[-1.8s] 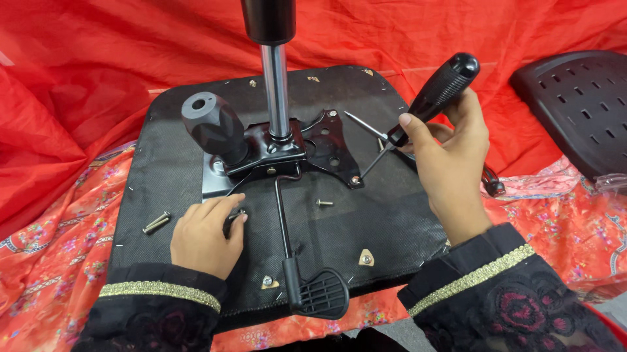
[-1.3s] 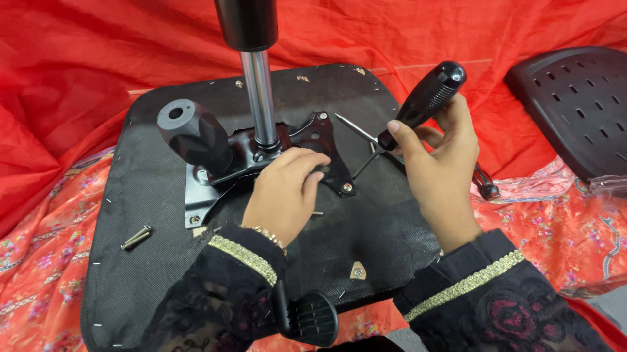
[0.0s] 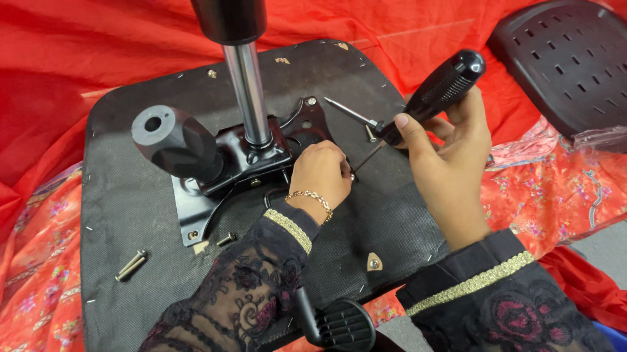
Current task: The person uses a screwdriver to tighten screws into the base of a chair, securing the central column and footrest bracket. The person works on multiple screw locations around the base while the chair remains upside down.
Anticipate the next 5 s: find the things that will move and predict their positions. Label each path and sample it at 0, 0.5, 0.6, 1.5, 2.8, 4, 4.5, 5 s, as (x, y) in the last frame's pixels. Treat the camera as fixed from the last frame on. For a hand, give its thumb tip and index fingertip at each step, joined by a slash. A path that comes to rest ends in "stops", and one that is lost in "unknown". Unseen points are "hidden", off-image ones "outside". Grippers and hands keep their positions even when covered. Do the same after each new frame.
large screwdriver with black ribbed handle: (423, 106) (415, 103) (414, 103) (376, 107) (374, 99) (376, 105) (384, 103) (373, 108)
left hand: (346, 175)/(344, 175) (343, 174)/(346, 175) (345, 176)/(345, 176) (396, 98)/(398, 45) (410, 112)/(389, 67) (415, 117)/(384, 67) (340, 169)/(349, 163) (354, 191)/(354, 183)
right hand: (401, 118)/(434, 86) (392, 116)/(425, 83) (392, 115)/(423, 83) (365, 134)/(364, 104) (360, 139)/(359, 111) (353, 146)/(346, 115) (364, 126)/(368, 91) (356, 130)/(364, 89)

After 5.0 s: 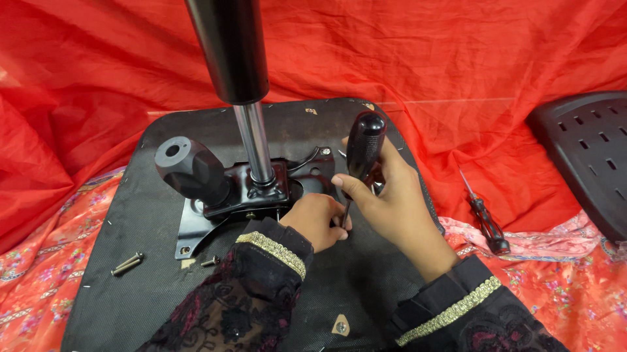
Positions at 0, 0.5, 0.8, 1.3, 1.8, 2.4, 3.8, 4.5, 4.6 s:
large screwdriver with black ribbed handle: (360, 162) (363, 161) (368, 163) (367, 159) (348, 158) (351, 152) (355, 156) (338, 162) (330, 158)
right hand: (340, 180)/(354, 145) (342, 180)/(352, 151) (345, 179)/(351, 150) (347, 172)/(350, 146) (336, 176)/(341, 146) (339, 169)/(350, 128) (335, 158)/(346, 123) (315, 176)/(329, 116) (318, 173)/(333, 112)

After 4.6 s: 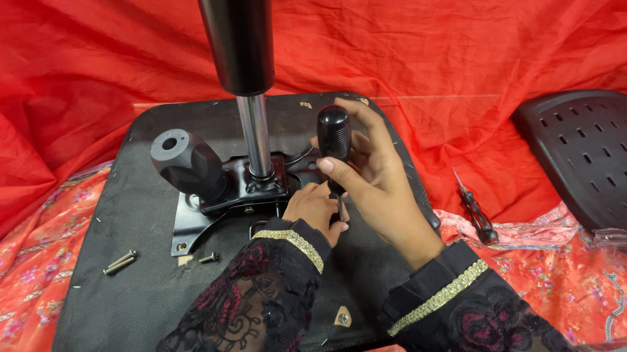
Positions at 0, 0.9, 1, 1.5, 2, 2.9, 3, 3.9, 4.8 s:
large screwdriver with black ribbed handle: (335, 153) (349, 152) (346, 146) (362, 147) (358, 145) (370, 147) (373, 151) (361, 152) (381, 150)
left hand: (347, 227)/(342, 222) (345, 227)/(341, 219) (345, 229)/(335, 222) (347, 226)/(342, 222) (344, 228)/(346, 221) (349, 229)/(339, 222) (350, 233)/(339, 223) (342, 228)/(333, 216) (338, 225)/(337, 209)
right hand: (323, 167)/(339, 106) (331, 156)/(356, 116) (337, 151)/(343, 118) (346, 146)/(365, 123) (344, 144)/(360, 120) (352, 157)/(358, 131) (345, 156)/(365, 128) (351, 167)/(356, 125) (364, 158)/(370, 129)

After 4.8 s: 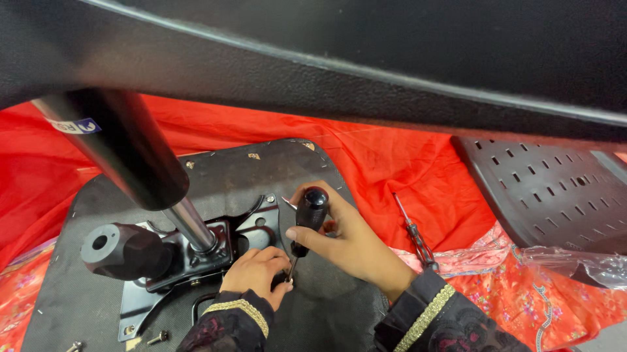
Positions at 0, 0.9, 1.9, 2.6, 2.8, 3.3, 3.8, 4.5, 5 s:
large screwdriver with black ribbed handle: (307, 225) (296, 228) (293, 235) (279, 228) (285, 230) (282, 228) (289, 225) (287, 231) (291, 230)
left hand: (288, 286)/(287, 269) (289, 293)/(285, 282) (293, 296)/(286, 286) (289, 301)/(287, 287) (292, 297)/(286, 289) (292, 295)/(290, 285) (296, 294)/(287, 285) (299, 295)/(287, 288) (298, 299)/(294, 290)
right hand: (291, 236)/(295, 206) (275, 238)/(285, 204) (274, 238)/(283, 199) (268, 236)/(263, 192) (266, 232)/(273, 195) (264, 235)/(268, 196) (281, 223)/(277, 192) (275, 237)/(280, 194) (268, 228)/(276, 193)

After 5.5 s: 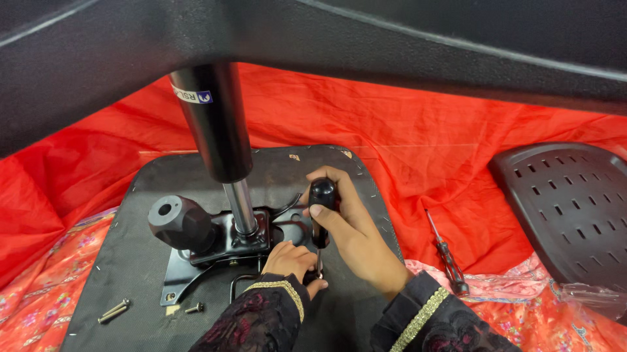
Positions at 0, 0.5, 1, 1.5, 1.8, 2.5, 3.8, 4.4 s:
left hand: (324, 284)/(313, 273) (327, 282)/(313, 274) (326, 282)/(315, 274) (323, 283)/(314, 270) (319, 277)/(322, 267) stops
right hand: (315, 208)/(310, 178) (321, 210)/(322, 177) (319, 208)/(323, 171) (327, 209)/(327, 173) (317, 209)/(333, 166) (320, 213)/(338, 164) (317, 209)/(349, 165) (322, 209)/(338, 163)

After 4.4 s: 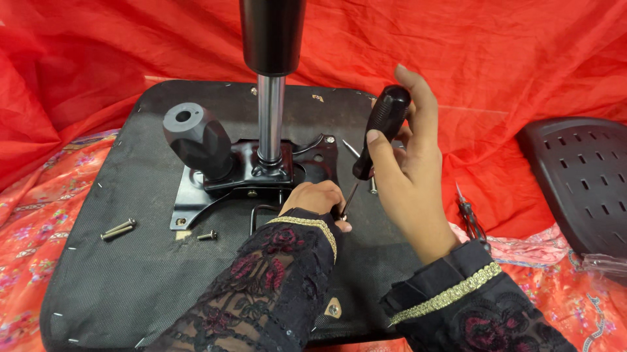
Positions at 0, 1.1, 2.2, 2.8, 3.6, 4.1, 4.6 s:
large screwdriver with black ribbed handle: (377, 137) (378, 140) (373, 141) (379, 140) (377, 132) (371, 142) (364, 140)
left hand: (345, 227)/(341, 215) (349, 231)/(335, 215) (347, 230)/(333, 220) (347, 231)/(335, 217) (351, 228)/(333, 217) (368, 187)/(362, 141) (370, 180)/(366, 161)
right hand: (373, 136)/(404, 77) (356, 134)/(390, 82) (350, 152)/(388, 87) (361, 138)/(387, 85) (368, 130)/(378, 104) (356, 134)/(373, 105) (355, 138)/(368, 112)

